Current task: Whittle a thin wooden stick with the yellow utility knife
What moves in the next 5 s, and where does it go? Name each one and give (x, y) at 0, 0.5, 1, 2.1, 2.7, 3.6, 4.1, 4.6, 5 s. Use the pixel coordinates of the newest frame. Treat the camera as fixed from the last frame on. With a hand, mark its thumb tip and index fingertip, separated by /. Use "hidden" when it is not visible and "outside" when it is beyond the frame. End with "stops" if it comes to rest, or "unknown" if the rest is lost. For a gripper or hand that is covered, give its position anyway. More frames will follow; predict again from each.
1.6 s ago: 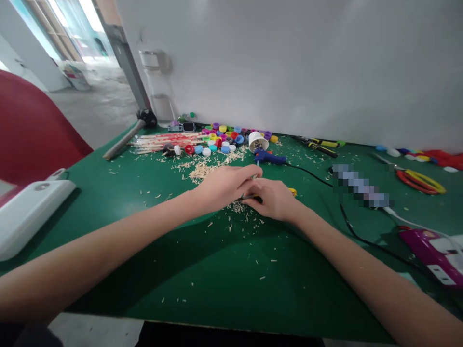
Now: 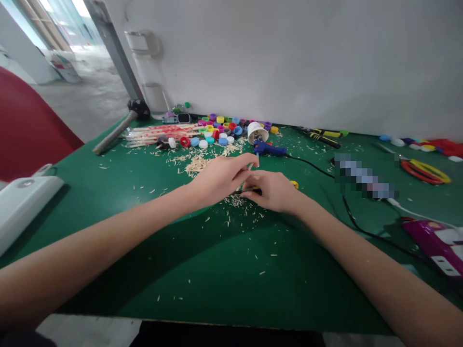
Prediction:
left hand: (246, 172)/(253, 170) (243, 168)/(245, 164) (247, 169)/(246, 167) (244, 171)/(246, 168) (245, 171)/(247, 165) stops
right hand: (245, 192)/(249, 192) (252, 189)/(257, 190) (249, 192)/(253, 193) (247, 195)/(248, 195) (253, 195)/(247, 193) stops

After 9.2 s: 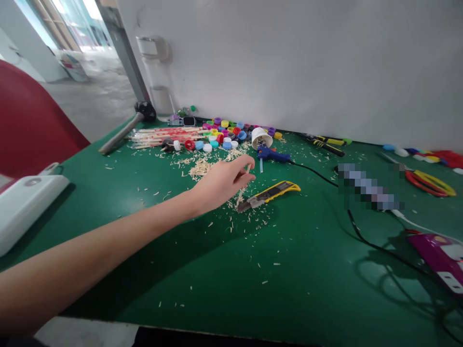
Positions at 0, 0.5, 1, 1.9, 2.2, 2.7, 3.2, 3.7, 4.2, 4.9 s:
yellow utility knife: (270, 195) (270, 195) (276, 197) (280, 199) (276, 199) (275, 198) (274, 201) (271, 202) (276, 201) (273, 198)

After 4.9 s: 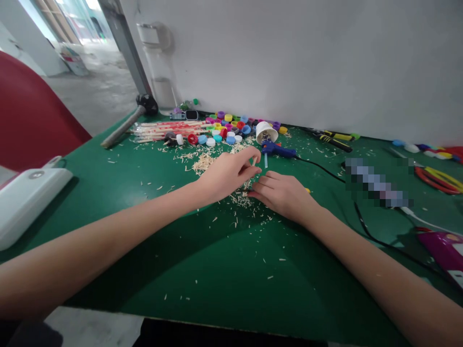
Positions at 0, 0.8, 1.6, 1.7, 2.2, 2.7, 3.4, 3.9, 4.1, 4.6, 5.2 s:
yellow utility knife: (279, 194) (278, 196) (277, 194) (277, 195) (277, 195) (282, 195) (283, 191) (278, 178) (274, 171) (269, 172) (269, 174)
thin wooden stick: (250, 174) (251, 177) (251, 177) (254, 177) (251, 176) (249, 176) (252, 174) (255, 173) (256, 173) (252, 167) (247, 150)
left hand: (256, 170)/(256, 168) (257, 171)/(257, 168) (256, 170)/(256, 169) (257, 171)/(257, 170) (257, 171)/(257, 168) (256, 169)/(254, 166) (259, 186)/(264, 185) (260, 176)/(258, 179) (258, 174)/(259, 179) (253, 164)/(259, 168) (254, 141)/(260, 142)
right hand: (251, 196)/(256, 194) (251, 200)/(256, 196) (249, 195)/(252, 193) (249, 194)/(250, 192) (254, 197)/(254, 197) (257, 195)/(257, 193) (257, 193)/(258, 195) (261, 183)/(260, 194) (263, 175)/(257, 186) (260, 176)/(255, 185) (253, 178)/(255, 177)

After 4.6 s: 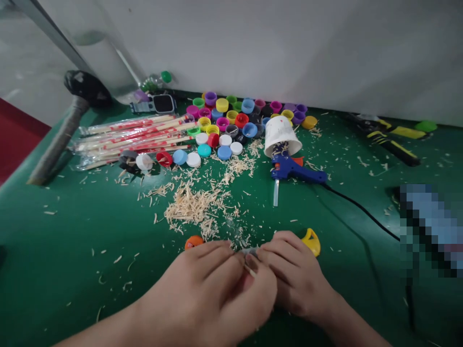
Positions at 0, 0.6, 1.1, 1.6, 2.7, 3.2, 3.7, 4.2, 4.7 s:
yellow utility knife: (281, 250) (279, 252) (281, 243) (277, 238) (271, 256) (283, 251) (280, 243) (282, 253) (279, 247)
thin wooden stick: (250, 270) (241, 243) (234, 225) (229, 227) (229, 207) (246, 221) (244, 229) (244, 221) (244, 221)
left hand: (252, 274)/(263, 266) (256, 242)/(270, 220) (233, 224)/(253, 202) (226, 225)/(251, 202) (231, 212)/(244, 183) (243, 226)/(268, 204) (243, 232)/(269, 209) (243, 224)/(262, 199) (243, 235)/(265, 216)
right hand: (264, 263)/(255, 268) (253, 252)/(256, 247) (249, 241)/(257, 235) (248, 236)/(258, 231) (230, 252)/(244, 242) (241, 240)/(252, 233) (242, 232)/(251, 225) (240, 240)/(253, 232) (240, 236)/(250, 227)

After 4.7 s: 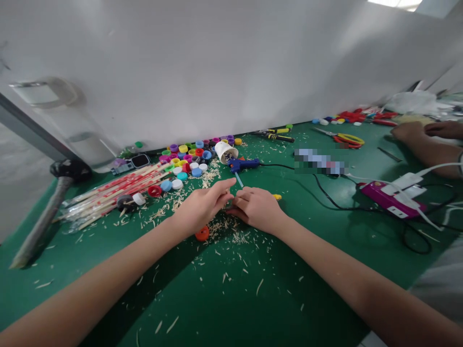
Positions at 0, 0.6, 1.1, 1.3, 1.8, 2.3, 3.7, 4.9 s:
yellow utility knife: (255, 202) (257, 203) (257, 203) (256, 203) (256, 203) (252, 203) (237, 218) (236, 216)
thin wooden stick: (225, 191) (225, 191) (226, 192) (227, 195) (226, 194) (220, 197) (188, 218) (192, 222)
orange bottle cap: (202, 233) (202, 233) (202, 233) (202, 233) (202, 233) (202, 233) (198, 223) (200, 223)
left hand: (228, 196)/(233, 180) (226, 194)/(227, 176) (226, 194)/(228, 176) (227, 195)/(230, 178) (226, 195)/(229, 178) (222, 196)/(221, 183) (188, 222)/(191, 200) (189, 225)/(198, 206)
right hand: (230, 208)/(235, 204) (230, 207)/(236, 204) (230, 207)/(236, 204) (229, 210)/(234, 203) (229, 209)/(234, 203) (228, 211)/(235, 206) (210, 229)/(214, 227) (210, 229)/(211, 227)

